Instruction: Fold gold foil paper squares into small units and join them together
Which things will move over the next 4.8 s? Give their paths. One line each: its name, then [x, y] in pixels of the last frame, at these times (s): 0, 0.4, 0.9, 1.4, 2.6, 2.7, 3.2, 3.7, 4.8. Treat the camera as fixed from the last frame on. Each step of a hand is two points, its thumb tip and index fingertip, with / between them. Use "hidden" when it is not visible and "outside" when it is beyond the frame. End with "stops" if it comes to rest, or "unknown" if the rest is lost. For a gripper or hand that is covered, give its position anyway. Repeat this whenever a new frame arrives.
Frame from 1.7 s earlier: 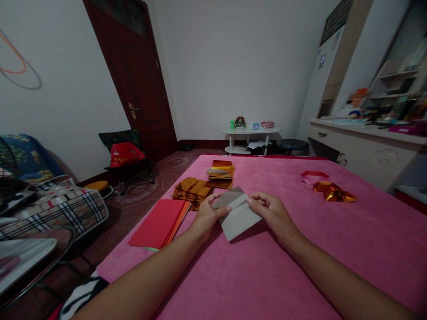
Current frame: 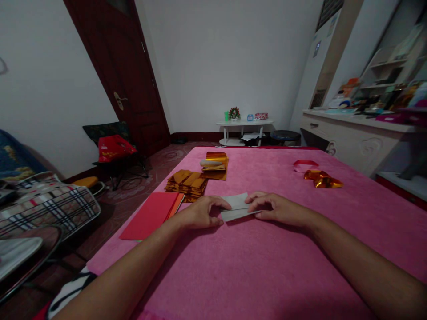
gold foil paper square with white back: [238, 207] [237, 205] [237, 206] [236, 204] [236, 198] [234, 198] [235, 203] [236, 210] [239, 204]
left hand: [221, 223]/[232, 209] [229, 202]/[221, 215] [228, 210]/[223, 204] [229, 211]/[223, 189] [223, 198]/[224, 200] [225, 197]/[224, 203] [225, 199]/[223, 206] [224, 204]/[220, 205] [237, 220]/[245, 219]
right hand: [258, 217]/[249, 215] [249, 203]/[253, 210] [250, 206]/[250, 200] [249, 208]/[251, 206] [252, 195]/[249, 193] [248, 196]/[247, 190] [245, 201]/[251, 206] [247, 213]/[254, 221] [252, 208]/[248, 207]

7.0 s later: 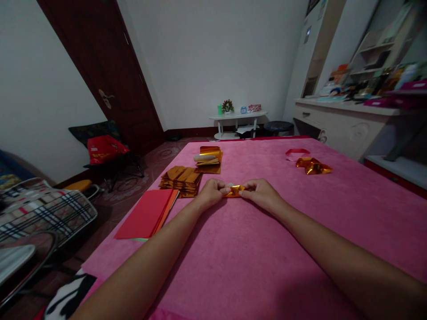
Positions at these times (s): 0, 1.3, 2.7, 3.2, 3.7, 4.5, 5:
gold foil paper square with white back: [234, 191] [231, 193] [230, 180] [230, 184] [234, 195] [235, 206] [242, 214]
left hand: [234, 190]/[230, 197] [220, 196]/[232, 192] [215, 179]/[215, 179] [229, 187]/[229, 201] [232, 191]/[227, 200] [233, 195]/[241, 193] [244, 214]/[245, 211]
right hand: [241, 193]/[241, 194] [243, 202]/[238, 204] [253, 187]/[246, 187] [242, 194]/[241, 194] [239, 186]/[237, 180] [244, 202]/[249, 207] [248, 204]/[242, 205]

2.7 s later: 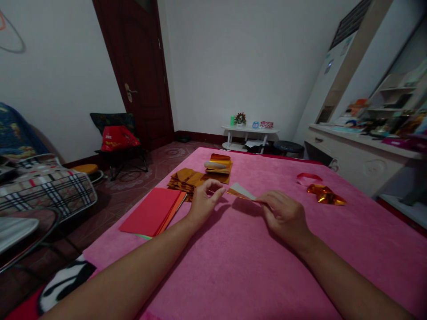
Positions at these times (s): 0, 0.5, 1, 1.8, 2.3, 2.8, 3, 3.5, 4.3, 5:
gold foil paper square with white back: [242, 193] [240, 198] [244, 210] [241, 221] [248, 231] [244, 216] [243, 217] [240, 217] stops
left hand: [226, 189]/[225, 189] [240, 201]/[236, 215] [242, 205]/[235, 213] [240, 208]/[248, 208] [251, 231]/[252, 229] [248, 234]/[253, 236] [245, 236]/[251, 236] [239, 237]/[241, 239] [242, 242]/[242, 245] [250, 249]/[249, 245]
right hand: [264, 205]/[256, 204] [252, 210]/[250, 210] [251, 202]/[249, 195] [252, 218]/[256, 225] [254, 221]/[248, 221] [262, 245]/[249, 231] [257, 238]/[250, 234] [251, 229]/[251, 232] [251, 224]/[249, 228] [250, 225]/[248, 228]

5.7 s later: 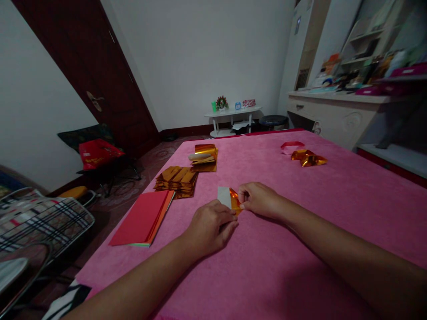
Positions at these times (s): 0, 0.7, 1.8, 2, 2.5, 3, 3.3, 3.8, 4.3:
gold foil paper square with white back: [230, 200] [228, 202] [245, 217] [249, 217] [250, 217] [249, 216] [248, 216] [248, 213] [249, 213]
left hand: [237, 225]/[242, 222] [222, 213]/[230, 216] unknown
right hand: [245, 206]/[243, 204] [244, 213]/[237, 214] [272, 222]/[258, 223] [270, 222]/[257, 222] [271, 222]/[258, 225] [269, 228]/[258, 226] [266, 224]/[257, 225] [265, 219]/[263, 223] [265, 218]/[263, 223]

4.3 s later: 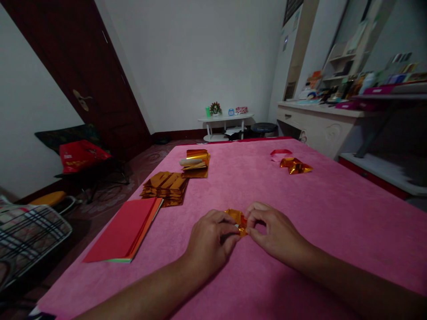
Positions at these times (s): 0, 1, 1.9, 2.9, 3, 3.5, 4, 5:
gold foil paper square with white back: [238, 221] [235, 221] [236, 221] [237, 222] [237, 222] [232, 218] [228, 225] [227, 226]
left hand: [238, 236]/[245, 232] [238, 241]/[248, 239] [243, 243]/[248, 245] [240, 242]/[244, 247] [240, 242]/[244, 246] [239, 242]/[244, 246] [211, 209]/[219, 207] [212, 228]/[224, 225]
right hand: [254, 227]/[252, 232] [253, 226]/[253, 231] [257, 226]/[255, 231] [262, 230]/[253, 229] [261, 230]/[254, 229] [245, 227]/[245, 229] [244, 228]/[238, 225] [239, 224]/[223, 220]

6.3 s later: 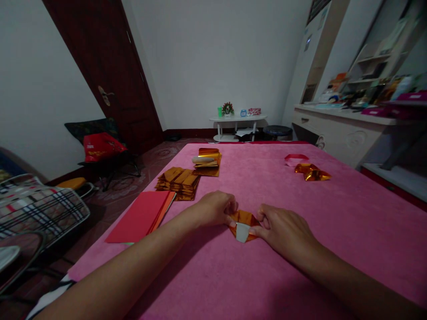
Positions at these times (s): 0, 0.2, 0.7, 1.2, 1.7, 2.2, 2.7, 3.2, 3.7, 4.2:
gold foil paper square with white back: [243, 226] [241, 225] [238, 221] [239, 221] [239, 214] [239, 212] [238, 213] [232, 193] [228, 200] [226, 204]
left hand: [235, 226]/[234, 213] [234, 226]/[230, 213] [231, 223]/[230, 225] [230, 230]/[230, 232] [232, 218]/[231, 221] [233, 212]/[226, 213] [233, 218]/[227, 210] [231, 193]/[227, 194] [230, 194]/[230, 195] [228, 194]/[226, 203]
right hand: [256, 229]/[264, 225] [254, 225]/[256, 221] [252, 223]/[253, 226] [257, 231]/[250, 231] [253, 219]/[254, 226] [254, 212]/[255, 218] [252, 216]/[252, 214] [237, 188]/[234, 191] [233, 195]/[230, 198] [232, 196]/[234, 208]

